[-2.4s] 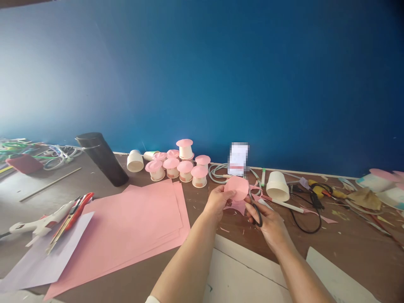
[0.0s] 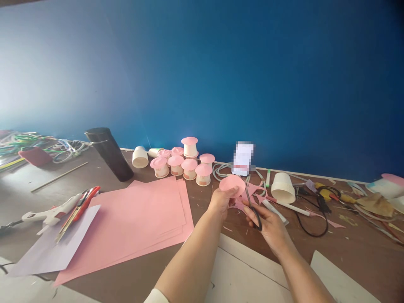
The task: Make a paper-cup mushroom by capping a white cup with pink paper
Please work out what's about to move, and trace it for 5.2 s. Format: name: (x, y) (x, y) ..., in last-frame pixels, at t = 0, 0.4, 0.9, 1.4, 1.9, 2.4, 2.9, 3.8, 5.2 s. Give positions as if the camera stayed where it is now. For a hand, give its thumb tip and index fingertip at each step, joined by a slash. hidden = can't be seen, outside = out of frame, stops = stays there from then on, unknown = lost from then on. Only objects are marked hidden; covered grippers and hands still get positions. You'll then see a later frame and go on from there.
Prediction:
pink paper circle: (232, 185) (233, 186) (232, 185) (232, 185) (231, 184) (231, 183) (231, 183) (235, 182) (241, 186)
black-handled scissors: (251, 207) (251, 207) (251, 207) (251, 206) (251, 207) (250, 207) (250, 206) (263, 201) (256, 204)
right hand: (245, 208)/(242, 201) (245, 208)/(243, 201) (245, 208)/(242, 202) (244, 209)/(242, 202) (244, 209)/(242, 203) (244, 209)/(242, 203) (243, 209)/(241, 203) (255, 200)/(254, 197) (249, 206)/(247, 198)

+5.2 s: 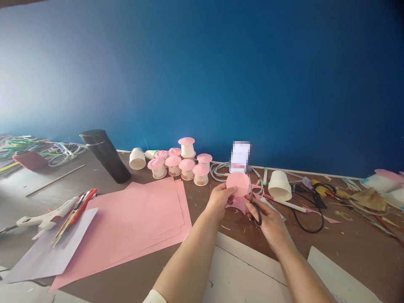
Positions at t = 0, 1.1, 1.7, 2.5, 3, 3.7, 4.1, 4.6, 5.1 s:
right hand: (247, 204)/(245, 196) (249, 200)/(245, 199) (247, 201)/(246, 209) (247, 201)/(244, 199) stops

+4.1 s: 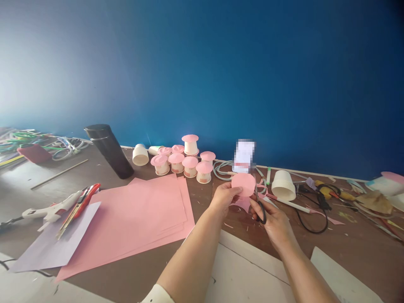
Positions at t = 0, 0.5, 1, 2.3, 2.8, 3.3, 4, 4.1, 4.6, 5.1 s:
pink paper circle: (244, 185) (242, 184) (241, 182) (240, 184) (240, 183) (239, 182) (238, 182) (238, 182) (237, 181) (236, 179)

